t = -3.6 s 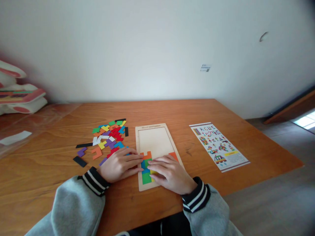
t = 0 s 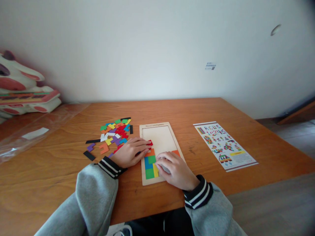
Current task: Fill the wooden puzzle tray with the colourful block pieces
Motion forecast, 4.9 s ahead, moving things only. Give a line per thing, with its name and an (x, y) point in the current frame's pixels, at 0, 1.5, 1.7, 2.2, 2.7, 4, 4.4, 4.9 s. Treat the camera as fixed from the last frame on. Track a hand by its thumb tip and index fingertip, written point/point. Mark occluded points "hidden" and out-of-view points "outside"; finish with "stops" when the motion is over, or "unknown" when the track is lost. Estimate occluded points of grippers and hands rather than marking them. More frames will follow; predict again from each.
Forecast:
purple puzzle piece: (111, 155) (111, 155) (111, 155) hidden hidden (107, 164) (112, 159) (112, 160)
yellow T-shaped puzzle piece: (111, 168) (111, 168) (111, 168) (111, 168) (111, 168) (111, 168) (119, 162) (121, 162)
left hand: (148, 151)/(153, 148) (145, 155)/(153, 151) (146, 157)/(154, 152) (127, 151)/(133, 143) (105, 150)/(107, 145) (104, 168)/(110, 164) (110, 165)/(115, 159) (112, 162)/(118, 158)
right hand: (159, 165)/(156, 167) (154, 170)/(150, 160) (155, 170)/(151, 161) (163, 171)/(158, 161) (166, 173)/(162, 162) (169, 173)/(164, 166) stops

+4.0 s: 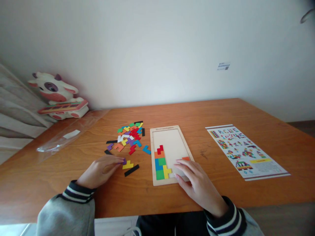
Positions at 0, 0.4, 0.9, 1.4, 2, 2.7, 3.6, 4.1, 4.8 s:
purple puzzle piece: (124, 161) (128, 157) (128, 158) (147, 145) (153, 143) (152, 141) (155, 143) (159, 147) (158, 148)
yellow T-shaped puzzle piece: (128, 165) (133, 161) (136, 158) stops
left hand: (121, 164)/(126, 162) (126, 162)/(130, 158) (128, 159)/(132, 156) (149, 146)/(152, 144) (153, 146)/(154, 143) (152, 143)/(152, 139) (157, 144)/(156, 142) (158, 148)/(160, 146) (162, 157)/(164, 151)

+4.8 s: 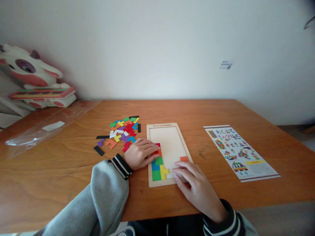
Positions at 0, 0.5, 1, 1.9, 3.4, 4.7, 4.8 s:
black bar puzzle piece: (139, 128) (139, 128) (142, 131) (142, 134) (153, 137) (151, 141) (150, 143)
left hand: (158, 156)/(161, 150) (142, 138)/(143, 131) (139, 137)/(143, 135) (146, 137)/(144, 130) (155, 144)/(156, 142) (150, 152)/(153, 144) (149, 149)/(151, 143)
right hand: (177, 175)/(172, 171) (177, 175)/(172, 172) (178, 176)/(172, 173) (177, 176)/(172, 173) (178, 176)/(172, 174) (174, 183)/(172, 184) (174, 186)/(172, 187)

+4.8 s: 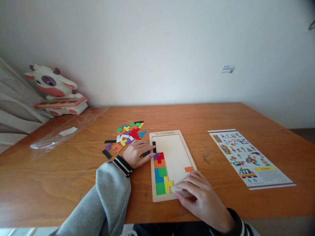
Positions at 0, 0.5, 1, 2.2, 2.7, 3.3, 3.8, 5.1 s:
blue L-shaped puzzle piece: (142, 134) (142, 134) (146, 136) (157, 137) (158, 140) stops
left hand: (153, 153)/(155, 147) (143, 137)/(142, 132) (142, 136)/(143, 133) (156, 148)/(159, 141) (158, 150)/(161, 144) (156, 150)/(158, 146) (155, 149)/(157, 146) (137, 161)/(143, 159)
right hand: (178, 190)/(176, 191) (178, 191)/(177, 193) (178, 189)/(177, 191) (178, 189)/(177, 191) (179, 189)/(178, 191) (179, 188)/(178, 190) (178, 188)/(179, 191) (192, 196)/(186, 194)

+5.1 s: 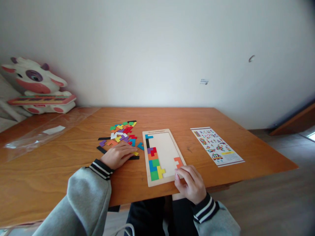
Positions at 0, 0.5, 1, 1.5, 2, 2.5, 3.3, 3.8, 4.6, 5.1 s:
yellow T-shaped puzzle piece: (136, 154) (136, 149) (134, 145) (144, 129) (149, 137) (151, 142) stops
left hand: (133, 153)/(138, 151) (136, 152)/(137, 147) (133, 149)/(136, 146) (145, 130)/(144, 130) (146, 140)/(147, 138) (148, 144)/(150, 145) (147, 144)/(150, 141) (147, 144)/(150, 140) (146, 145)/(149, 143) (140, 140)/(141, 140)
right hand: (178, 174)/(174, 172) (179, 174)/(175, 172) (179, 173)/(175, 171) (178, 173)/(175, 172) (167, 144)/(165, 138) (153, 143)/(149, 137) (155, 141)/(153, 140) (156, 144)/(149, 139) stops

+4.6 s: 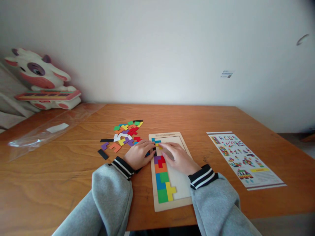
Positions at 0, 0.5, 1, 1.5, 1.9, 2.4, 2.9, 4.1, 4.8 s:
orange U-shaped puzzle piece: (115, 147) (115, 147) (115, 147) (115, 149) (129, 146) (161, 145) (161, 153) (161, 151) (160, 150)
left hand: (154, 151)/(157, 148) (146, 145)/(148, 144) (120, 150)/(116, 144) (117, 149)/(120, 145) (128, 147)/(130, 145) (159, 147)/(161, 146) (159, 156)/(160, 147) (158, 154)/(160, 146) (157, 153)/(159, 145)
right hand: (164, 152)/(157, 145) (164, 152)/(159, 145) (165, 151)/(159, 146) (166, 150)/(160, 145) (165, 150)/(159, 145) (166, 148)/(162, 146) (166, 152)/(163, 154) (164, 151)/(159, 141) (163, 152)/(159, 143)

